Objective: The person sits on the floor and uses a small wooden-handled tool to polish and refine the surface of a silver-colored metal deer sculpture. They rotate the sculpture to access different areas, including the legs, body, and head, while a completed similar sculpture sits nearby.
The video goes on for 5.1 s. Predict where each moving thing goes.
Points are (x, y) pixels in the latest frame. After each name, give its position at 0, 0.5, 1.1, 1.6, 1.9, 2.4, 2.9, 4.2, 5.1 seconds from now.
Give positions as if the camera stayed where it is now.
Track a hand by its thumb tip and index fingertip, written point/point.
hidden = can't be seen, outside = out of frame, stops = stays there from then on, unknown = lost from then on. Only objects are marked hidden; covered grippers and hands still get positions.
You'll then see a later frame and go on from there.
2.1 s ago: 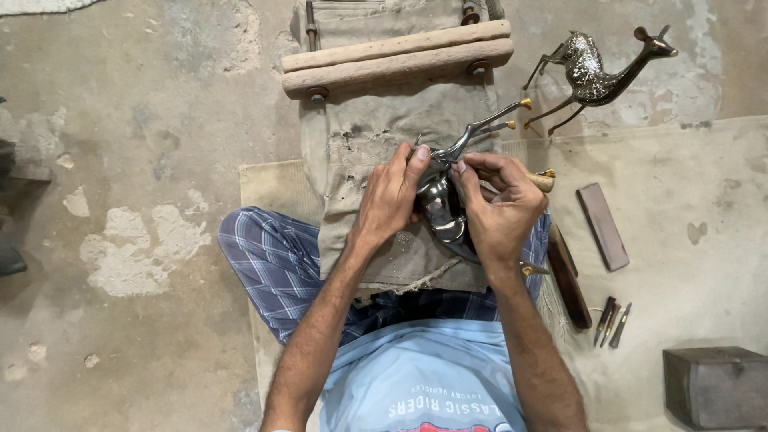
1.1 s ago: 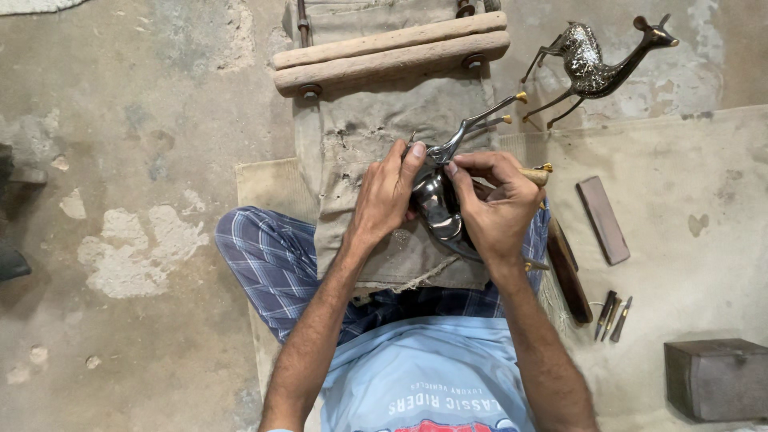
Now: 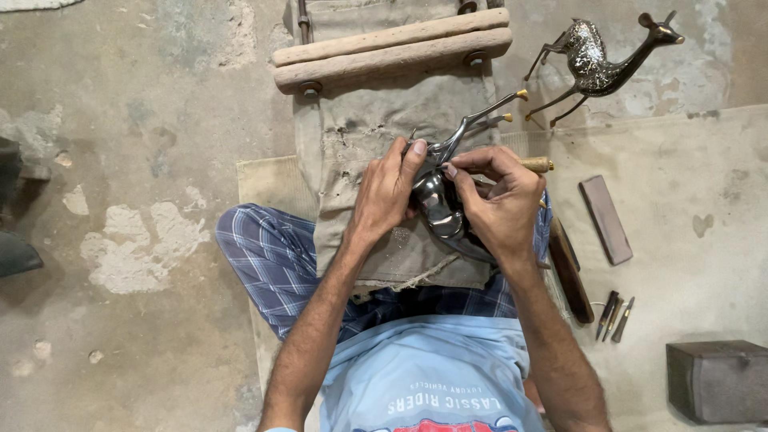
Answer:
small wooden-handled engraving tool: (500, 167) (496, 154) (496, 148) (497, 152) (501, 155) (497, 156) (495, 157) (502, 182) (501, 190)
right hand: (450, 166)/(455, 160) (452, 168)/(455, 160) (455, 164)/(454, 154) (458, 177)/(461, 168) (460, 176)/(456, 163) (455, 172)/(451, 163) (457, 174)/(450, 165) (460, 195)/(457, 186) (464, 206)/(456, 197)

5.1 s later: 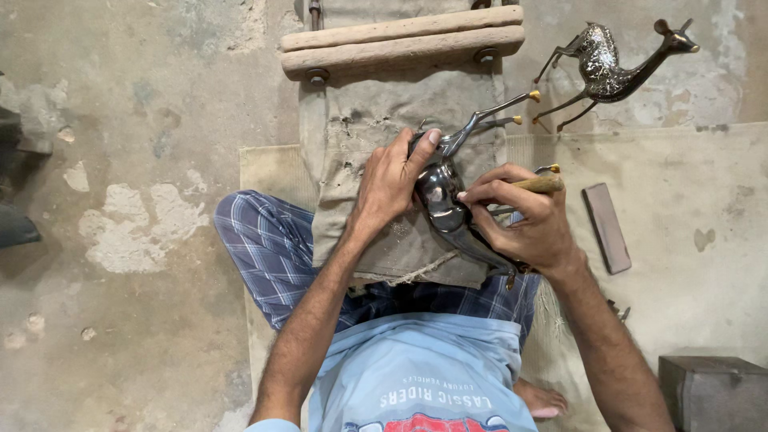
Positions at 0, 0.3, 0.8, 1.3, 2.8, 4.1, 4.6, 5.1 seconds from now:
smooth silver metal deer sculpture: (443, 200) (442, 200) (443, 202) (445, 199) (466, 219) stops
small wooden-handled engraving tool: (510, 191) (509, 191) (497, 181) (564, 226) (534, 233) (532, 236) (531, 234) (529, 230)
left hand: (430, 137)/(417, 165) (432, 137)/(416, 162) (432, 135)/(415, 162) (431, 134)/(420, 157) (494, 164)/(492, 155) (497, 165)/(494, 155) stops
right hand: (471, 206)/(465, 196) (472, 212)/(463, 201) (477, 211)/(464, 205) (538, 245)/(542, 243) (491, 232)/(496, 217) (493, 230)/(497, 222) stops

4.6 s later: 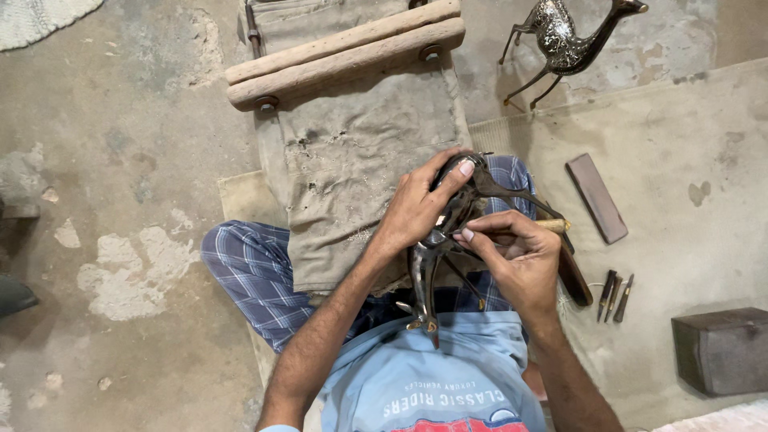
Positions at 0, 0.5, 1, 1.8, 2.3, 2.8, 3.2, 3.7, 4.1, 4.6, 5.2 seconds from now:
smooth silver metal deer sculpture: (442, 224) (441, 226) (440, 228) (438, 228) (438, 228) (430, 208) (421, 207) (409, 196) stops
small wooden-handled engraving tool: (510, 229) (507, 225) (507, 224) (504, 226) (505, 224) (653, 270) (531, 205) (507, 189) (507, 189) (503, 193) (499, 201)
left hand: (466, 168)/(466, 153) (468, 167)/(468, 154) (468, 168)/(468, 155) (467, 169)/(467, 156) (467, 168)/(466, 156) (401, 156)/(421, 133) (389, 184)/(366, 150) (386, 164)/(375, 167) stops
right hand: (469, 231)/(470, 224) (470, 236)/(469, 227) (469, 241)/(469, 234) (463, 237)/(464, 229) (464, 243)/(462, 235) (586, 260)/(595, 270) (490, 210)/(489, 201) (465, 188)/(468, 180) (467, 184)/(471, 179) (462, 191)/(465, 186) (457, 196)/(460, 192)

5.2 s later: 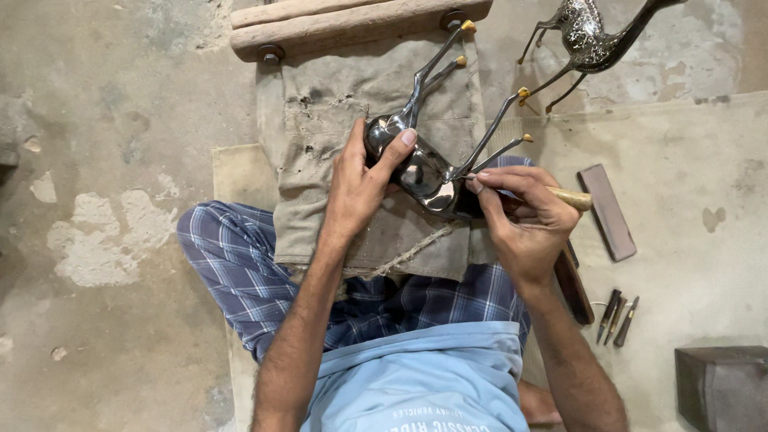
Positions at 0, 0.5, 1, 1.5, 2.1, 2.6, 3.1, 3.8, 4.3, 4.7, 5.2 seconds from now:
smooth silver metal deer sculpture: (426, 176) (426, 177) (425, 176) (424, 176) (428, 172) (440, 151) (437, 149) (437, 154) stops
small wooden-handled engraving tool: (528, 190) (535, 180) (532, 181) (526, 179) (576, 177) (544, 173) (538, 172) stops
left hand: (409, 135)/(389, 143) (407, 137)/(391, 143) (408, 134)/(392, 140) (404, 135)/(389, 141) (413, 132)/(396, 117) (449, 100)/(427, 77) (448, 99)/(425, 80) (450, 101)/(427, 85) (450, 103)/(429, 90) stops
right hand: (481, 183)/(486, 177) (486, 174)/(493, 168) (484, 179)/(489, 173) (483, 182)/(484, 176) (522, 183)/(530, 177) (504, 177)/(508, 171) (493, 172)/(497, 165) (493, 181)/(495, 173) (493, 183)/(495, 178) (491, 184)/(494, 179) (492, 192)/(494, 183)

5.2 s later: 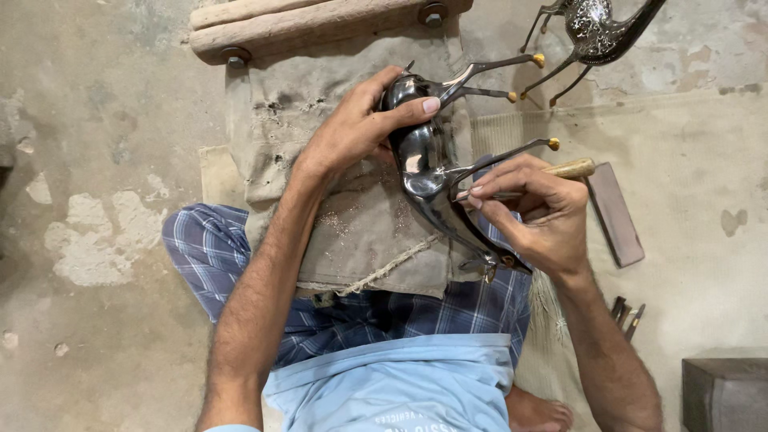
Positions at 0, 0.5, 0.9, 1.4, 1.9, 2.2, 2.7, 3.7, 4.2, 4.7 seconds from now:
small wooden-handled engraving tool: (524, 182) (529, 187) (535, 194) (544, 204) (518, 191) (512, 197) (512, 199) (511, 192) (514, 185) (516, 183)
right hand: (479, 199)/(479, 191) (486, 212)/(484, 206) (495, 222)/(492, 215) (513, 238)/(505, 230) (466, 185)/(472, 175) (462, 189)/(470, 179) (459, 191)/(465, 183) (463, 197)/(467, 190) (466, 197)/(467, 190) (470, 206)/(468, 194)

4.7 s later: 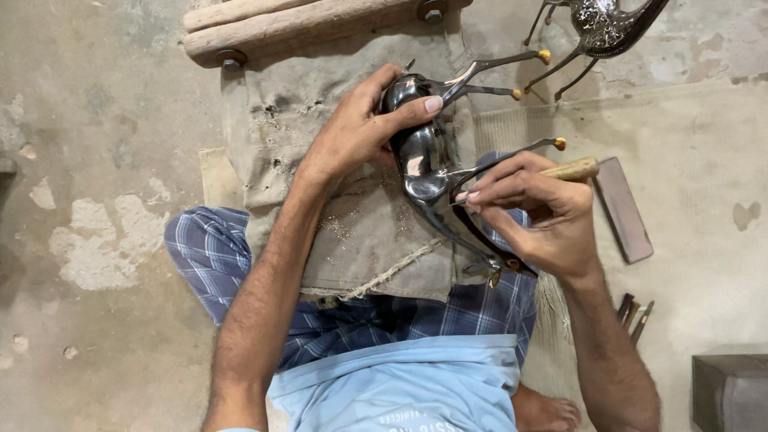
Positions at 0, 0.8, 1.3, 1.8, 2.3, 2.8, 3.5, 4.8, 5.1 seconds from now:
smooth silver metal deer sculpture: (421, 162) (422, 160) (420, 160) (421, 160) (419, 161) (418, 160) (368, 216) stops
small wooden-handled engraving tool: (527, 184) (526, 181) (529, 184) (534, 189) (542, 199) (547, 195) (566, 201) (550, 199) (551, 199)
left hand: (432, 104)/(416, 89) (432, 102)/(416, 89) (428, 103)/(413, 89) (431, 103)/(416, 91) (427, 104)/(412, 89) (424, 102)/(412, 92) (327, 201)/(305, 185) (326, 191)/(297, 193) (325, 190)/(299, 192)
right hand: (479, 207)/(477, 195) (483, 212)/(480, 199) (490, 219)/(485, 204) (494, 228)/(489, 216) (506, 238)/(499, 227) (513, 227)/(511, 217) (511, 208)/(515, 195) (493, 208)/(497, 195) (493, 209)/(497, 198)

